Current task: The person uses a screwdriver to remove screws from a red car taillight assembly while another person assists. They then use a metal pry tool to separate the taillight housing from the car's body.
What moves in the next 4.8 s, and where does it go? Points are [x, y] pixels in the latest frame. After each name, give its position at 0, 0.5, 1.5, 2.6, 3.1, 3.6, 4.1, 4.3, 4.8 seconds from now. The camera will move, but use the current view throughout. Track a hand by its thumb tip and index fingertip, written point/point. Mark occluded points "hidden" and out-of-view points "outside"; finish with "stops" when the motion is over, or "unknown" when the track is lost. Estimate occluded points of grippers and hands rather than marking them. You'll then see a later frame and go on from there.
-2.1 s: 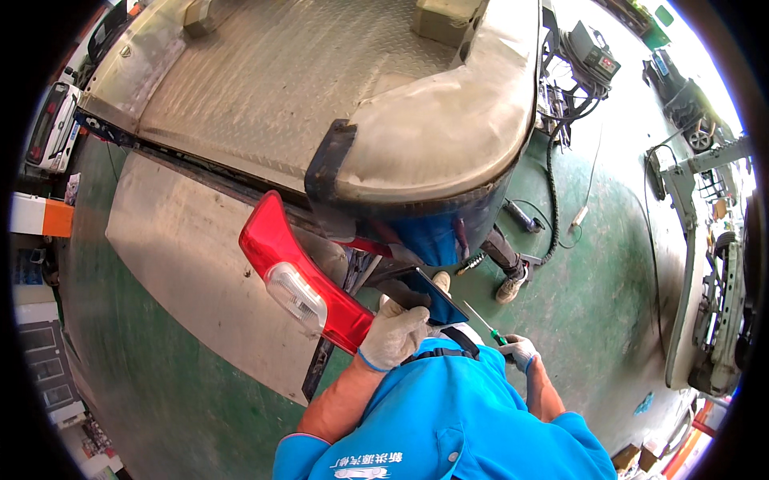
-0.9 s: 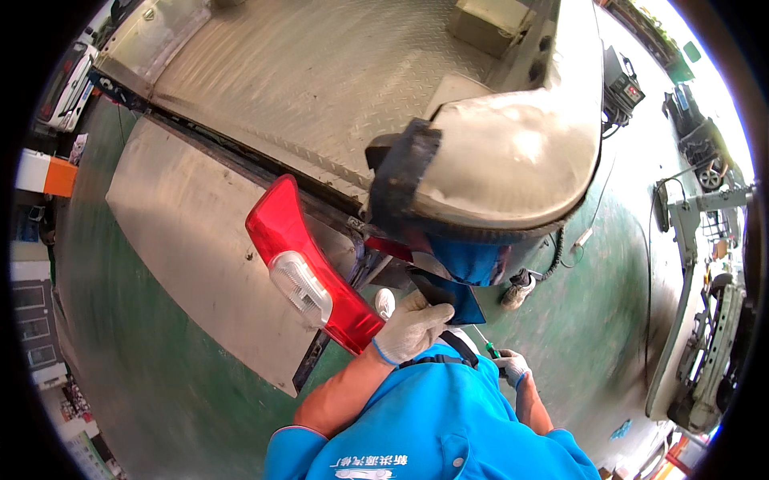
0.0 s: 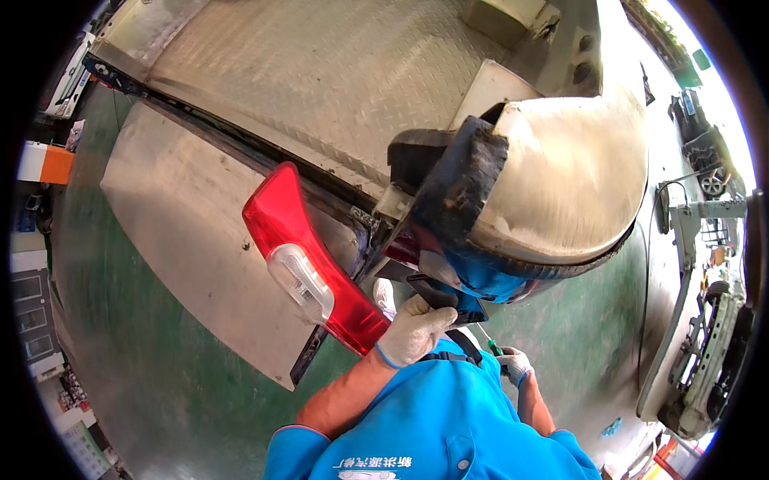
black smartphone: [449, 301] [440, 300] [434, 300] [436, 302] [435, 302] [436, 304] stops
left hand: [452, 309]/[453, 302] [440, 305]/[438, 295] [433, 307]/[435, 302] [437, 313]/[437, 304] [437, 316]/[438, 304] [440, 316]/[442, 304] stops

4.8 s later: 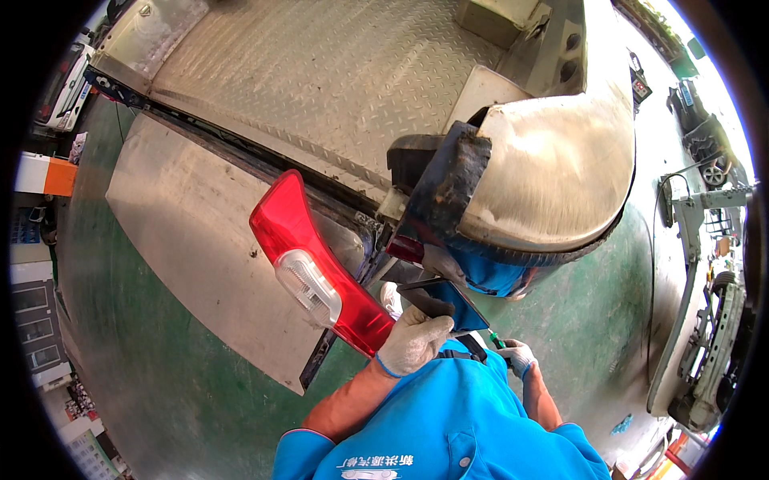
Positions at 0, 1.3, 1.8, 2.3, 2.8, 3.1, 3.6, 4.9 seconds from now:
red taillight assembly: [312, 269] [312, 269] [312, 269] [312, 269] [312, 269] [312, 269] [327, 280] [330, 283]
black smartphone: [445, 306] [423, 317] [290, 323] [254, 307] [248, 300] [256, 308] stops
green-handled screwdriver: [495, 337] [497, 324] [483, 319] [329, 299] [249, 258] [248, 257] [252, 271] [252, 271]
left hand: [448, 318]/[449, 308] [423, 332]/[432, 310] [304, 330]/[305, 304] [262, 311]/[257, 291] [254, 316]/[243, 306] [253, 323]/[242, 315] [284, 283]/[281, 275] [264, 266]/[282, 253]
right hand: [496, 351]/[498, 344] [504, 346]/[503, 335] [499, 348]/[492, 324] [358, 335]/[351, 302] [260, 298]/[263, 275] [266, 280]/[267, 264] [411, 245]/[409, 241] [349, 323]/[363, 292]

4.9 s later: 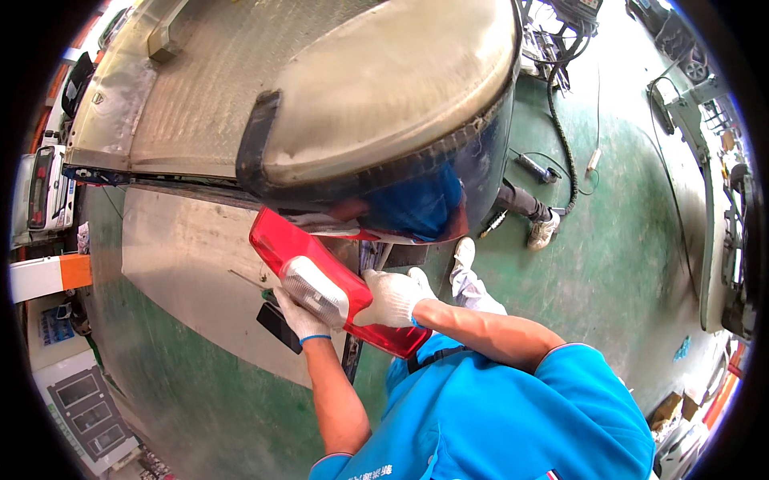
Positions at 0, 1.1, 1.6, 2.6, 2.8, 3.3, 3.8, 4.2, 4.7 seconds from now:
red taillight assembly: [327, 283] [398, 294] [425, 279] [464, 245] [467, 238] [459, 233] [460, 233] [406, 257] [412, 277]
left hand: [273, 286]/[289, 270] [372, 295]/[366, 277] [350, 308]/[369, 275] [389, 271]/[375, 269] [377, 260]/[359, 258] [357, 248]/[341, 247] [301, 273]/[274, 269] [235, 271]/[168, 267] [166, 301]/[128, 292]
right hand: [361, 318]/[370, 284] [480, 287]/[452, 270] [491, 258]/[462, 249] [470, 223]/[444, 224] [470, 213]/[451, 202] [478, 240]/[478, 217] [473, 250]/[458, 226] [468, 251]/[458, 227] [471, 235]/[466, 215]

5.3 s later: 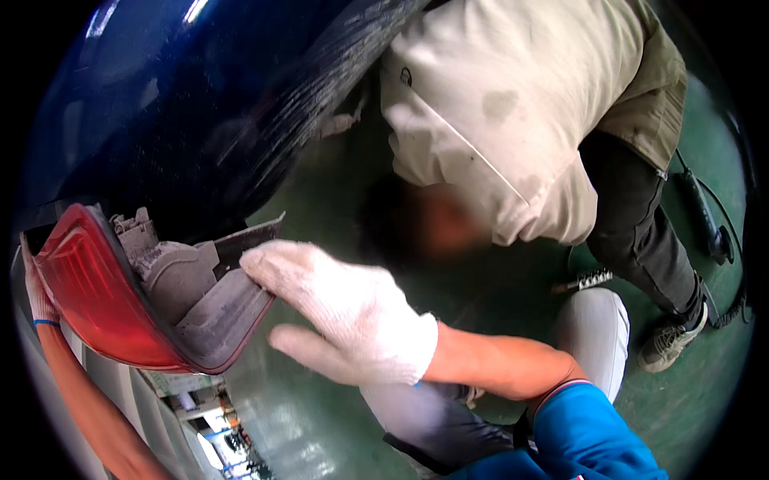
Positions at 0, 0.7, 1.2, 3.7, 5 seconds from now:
red taillight assembly: [144, 294] [115, 261] [116, 239] hidden [150, 273]
left hand: [36, 252]/[41, 235] [41, 254]/[41, 236] [69, 306]/[59, 293] [169, 291]/[142, 292] [153, 283]/[134, 268]
right hand: [291, 330]/[255, 263] [213, 318]/[209, 249] [216, 310]/[206, 262] [523, 74]/[525, 38] [444, 128]/[450, 87]

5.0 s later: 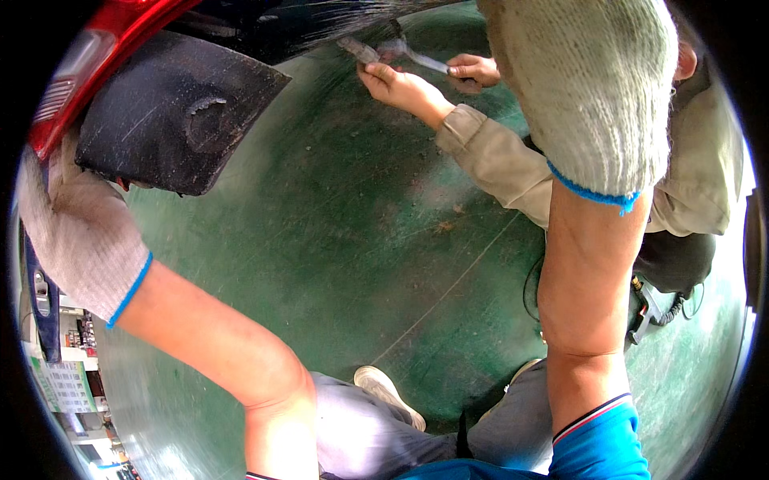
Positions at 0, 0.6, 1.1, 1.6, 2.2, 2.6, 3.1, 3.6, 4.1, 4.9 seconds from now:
red taillight assembly: [84, 60] [81, 78] [127, 17] [123, 22] [146, 6] [144, 5] [142, 1] [134, 10] [136, 8] [131, 13]
metal pry tool: [429, 62] [429, 62] [421, 58] [400, 126] [426, 137] [421, 138] [411, 107] [409, 96] [473, 109] [471, 115]
right hand: [522, 83]/[520, 63] [495, 59]/[496, 40] [440, 83]/[443, 63] [423, 124]/[413, 88] [411, 177]/[392, 178] [420, 167]/[399, 163] [404, 158]/[411, 126] [402, 147]/[404, 125] [396, 143]/[392, 138] [387, 135]/[377, 147]

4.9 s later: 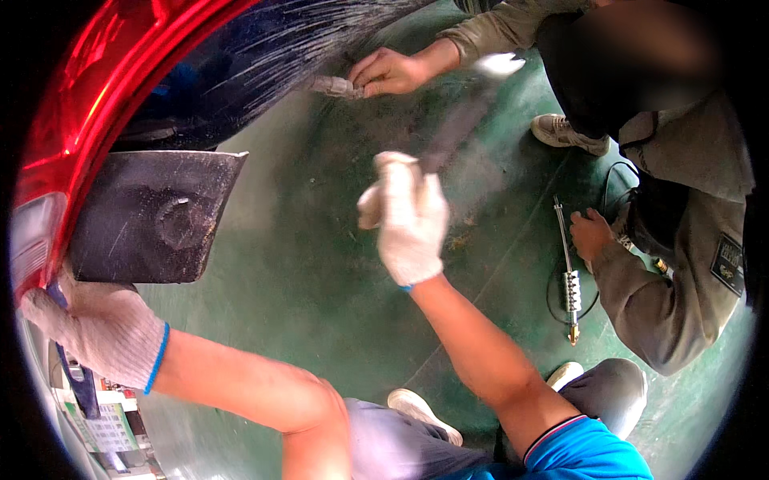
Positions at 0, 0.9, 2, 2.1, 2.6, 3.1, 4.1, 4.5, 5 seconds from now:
red taillight assembly: [84, 108] [76, 118] [90, 120] [91, 114] [76, 153] [67, 169] [70, 109] [31, 166] [31, 166]
metal pry tool: [457, 130] [417, 121] [403, 141] [406, 138] [402, 140] [400, 141] [397, 159] [421, 159] [398, 124]
right hand: [371, 170]/[365, 182] [380, 173]/[369, 177] [378, 195]/[371, 194] [378, 195]/[370, 196] [379, 195]/[371, 198] [380, 193]/[374, 198] [379, 204]/[368, 205] [399, 194]/[389, 197] [400, 167]/[388, 177]

